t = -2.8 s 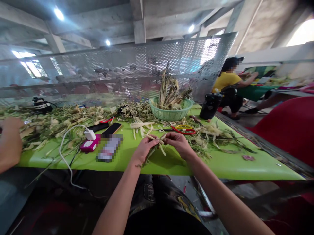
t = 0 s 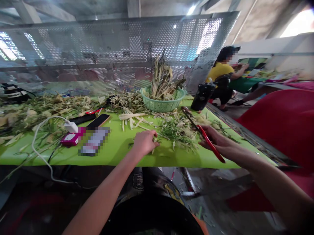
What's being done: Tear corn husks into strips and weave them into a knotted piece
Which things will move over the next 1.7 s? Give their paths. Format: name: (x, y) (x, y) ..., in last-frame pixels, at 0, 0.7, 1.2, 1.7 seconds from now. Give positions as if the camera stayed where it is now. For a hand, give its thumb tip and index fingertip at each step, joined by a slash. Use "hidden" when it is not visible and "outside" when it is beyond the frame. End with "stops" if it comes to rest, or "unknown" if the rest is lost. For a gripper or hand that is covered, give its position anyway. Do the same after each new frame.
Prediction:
red-handled scissors: (203, 133) (190, 162) (181, 156) (178, 154)
left hand: (158, 144)/(157, 138) (158, 136)/(156, 137) (160, 134)/(156, 137) (161, 134)/(156, 138)
right hand: (198, 141)/(195, 128) (191, 164)/(186, 152) (184, 159)/(179, 148) (180, 158)/(176, 148)

